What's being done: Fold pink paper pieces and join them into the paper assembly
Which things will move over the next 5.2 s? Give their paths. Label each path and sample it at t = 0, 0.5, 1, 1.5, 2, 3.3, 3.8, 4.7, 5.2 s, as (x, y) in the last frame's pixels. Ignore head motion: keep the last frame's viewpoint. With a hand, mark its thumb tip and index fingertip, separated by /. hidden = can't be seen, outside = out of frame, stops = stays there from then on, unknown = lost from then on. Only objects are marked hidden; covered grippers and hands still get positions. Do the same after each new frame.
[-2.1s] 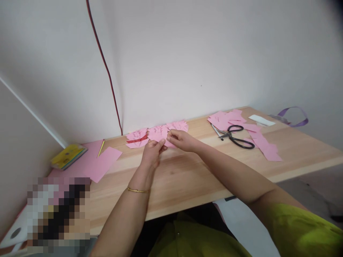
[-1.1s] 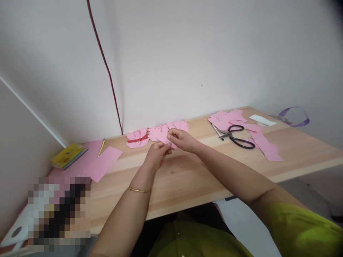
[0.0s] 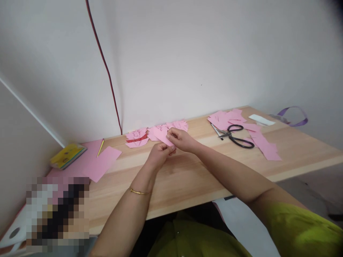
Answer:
left hand: (176, 147)/(175, 151) (166, 139)/(165, 138) (165, 138)/(164, 142) (162, 137)/(161, 145) (167, 139)/(165, 145) (175, 145)/(175, 149) (177, 147)/(177, 151) (172, 143)/(169, 145) (173, 143)/(172, 145)

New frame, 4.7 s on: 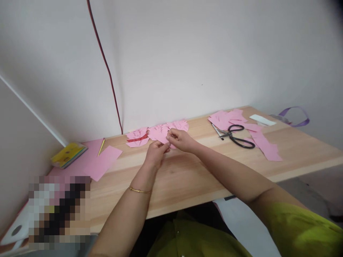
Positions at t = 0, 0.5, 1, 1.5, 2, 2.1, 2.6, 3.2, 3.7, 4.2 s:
left hand: (172, 143)/(169, 145) (173, 143)/(172, 145) (175, 146)/(173, 150) (176, 146)/(175, 150) (168, 140)/(166, 142) (169, 141)/(166, 142) (170, 142)/(168, 141) (173, 143)/(171, 142) (173, 143)/(171, 144) (174, 144)/(172, 145)

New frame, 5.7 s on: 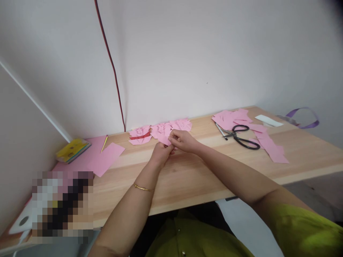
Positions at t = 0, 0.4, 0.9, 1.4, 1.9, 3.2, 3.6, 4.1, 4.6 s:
left hand: (177, 143)/(176, 145) (177, 143)/(176, 145) (177, 142)/(174, 146) (177, 144)/(175, 148) (171, 139)/(168, 143) (170, 139)/(166, 144) (171, 140)/(166, 145) (170, 139)/(165, 144) (174, 142)/(173, 143)
right hand: (171, 140)/(173, 141) (171, 139)/(173, 141) (171, 139)/(172, 141) (171, 137)/(173, 140) (171, 136)/(173, 139) (173, 132)/(175, 138) (171, 135)/(173, 139) stops

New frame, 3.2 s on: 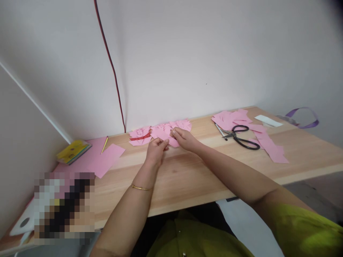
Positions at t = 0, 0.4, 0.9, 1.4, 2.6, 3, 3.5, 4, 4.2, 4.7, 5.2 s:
left hand: (169, 140)/(166, 144) (171, 141)/(166, 145) (170, 140)/(165, 145) (173, 142)/(172, 143) (170, 139)/(166, 144) (168, 138)/(165, 144) (162, 135)/(159, 140) (161, 134)/(160, 140) (167, 137)/(166, 142) (169, 139)/(166, 142) (169, 140)/(166, 143)
right hand: (172, 133)/(175, 138) (171, 136)/(173, 140) (170, 136)/(174, 140) (170, 138)/(173, 141) stops

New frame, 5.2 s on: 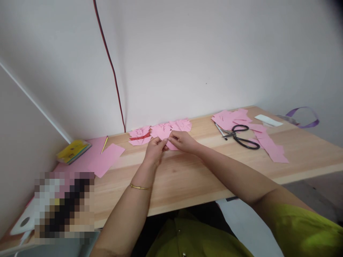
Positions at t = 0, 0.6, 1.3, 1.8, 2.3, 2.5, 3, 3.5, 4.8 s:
left hand: (168, 139)/(166, 143) (174, 143)/(173, 144) (176, 145)/(175, 148) (176, 146)/(175, 149) (175, 144)/(173, 148) (171, 140)/(167, 146) (160, 134)/(159, 141) (161, 135)/(159, 141) (171, 141)/(167, 145)

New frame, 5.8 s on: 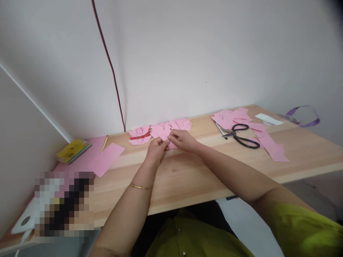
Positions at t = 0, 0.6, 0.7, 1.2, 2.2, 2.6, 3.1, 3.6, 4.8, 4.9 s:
left hand: (171, 140)/(167, 144) (171, 140)/(167, 144) (170, 140)/(166, 144) (167, 137)/(166, 144) (162, 136)/(158, 141) (161, 135)/(156, 139) (165, 136)/(160, 141) (164, 134)/(164, 139) (168, 136)/(168, 138) (168, 136)/(169, 138)
right hand: (170, 138)/(172, 141) (169, 138)/(172, 141) (169, 138)/(172, 141) (169, 136)/(173, 140) (169, 139)/(172, 140) (170, 139)/(169, 133) (169, 139)/(168, 139) (169, 135)/(170, 133) (171, 131)/(171, 132) (171, 131)/(171, 132)

